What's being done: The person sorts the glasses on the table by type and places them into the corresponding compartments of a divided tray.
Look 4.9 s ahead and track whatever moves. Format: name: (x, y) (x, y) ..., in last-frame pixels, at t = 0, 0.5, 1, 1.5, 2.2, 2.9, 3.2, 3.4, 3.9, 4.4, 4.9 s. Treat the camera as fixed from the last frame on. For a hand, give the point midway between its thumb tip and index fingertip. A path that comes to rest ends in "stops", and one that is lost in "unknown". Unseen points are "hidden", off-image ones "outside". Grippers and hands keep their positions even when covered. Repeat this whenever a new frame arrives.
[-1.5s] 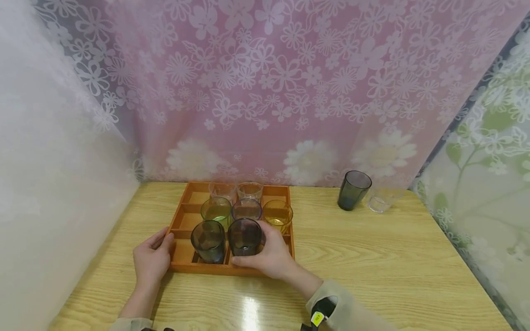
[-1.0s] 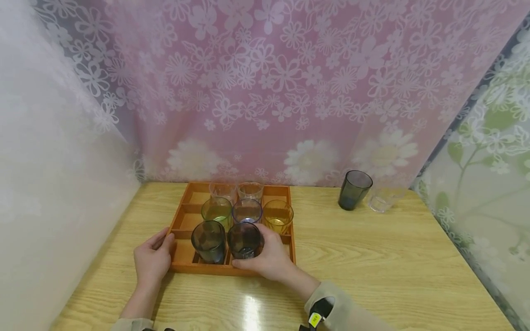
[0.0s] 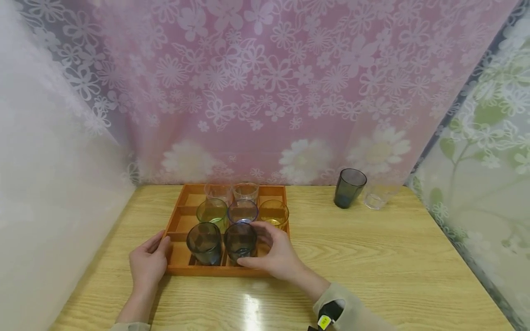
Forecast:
right hand: (249, 241) (269, 236) (300, 228) (332, 217) (356, 204) (360, 191) (356, 187) (353, 185) (351, 179) (350, 180) (345, 185)

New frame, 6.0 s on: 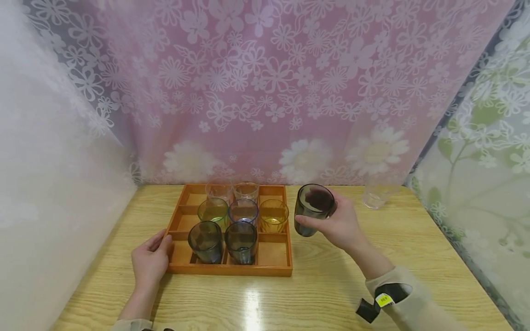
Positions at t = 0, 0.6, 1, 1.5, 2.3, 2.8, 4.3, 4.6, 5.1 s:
dark gray glass: (313, 209) (291, 227) (282, 233) (278, 240) stops
right hand: (308, 207) (284, 226) (276, 231) (271, 240) (270, 243) (273, 245) (338, 228) (354, 222) (375, 217)

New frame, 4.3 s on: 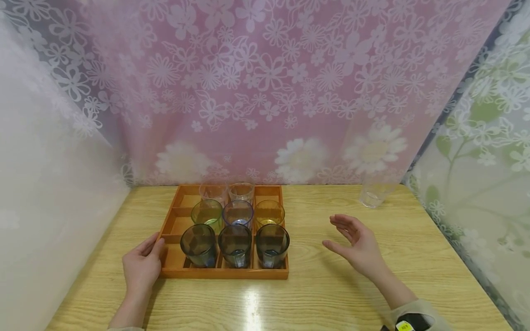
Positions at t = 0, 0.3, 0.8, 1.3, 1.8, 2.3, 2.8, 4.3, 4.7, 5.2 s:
clear glass: (373, 193) (373, 193) (373, 193) (373, 193) (373, 193) (374, 193) (375, 193) (290, 180) (277, 183) (269, 190)
right hand: (335, 229) (351, 223) (373, 218) (386, 209) (386, 194) (379, 192) (377, 187) (294, 173) (280, 177) (272, 182)

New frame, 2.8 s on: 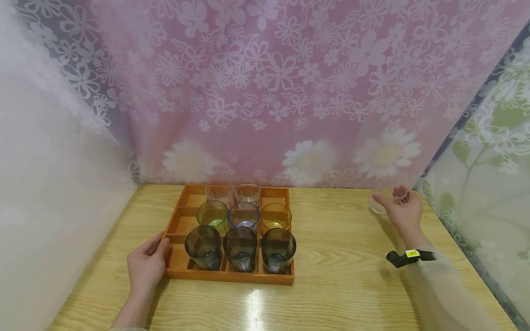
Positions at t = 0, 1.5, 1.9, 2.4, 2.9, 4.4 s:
clear glass: (387, 200) (299, 183) (285, 186) (276, 192) stops
right hand: (388, 192) (302, 175) (287, 179) (280, 184) (281, 186) (292, 190)

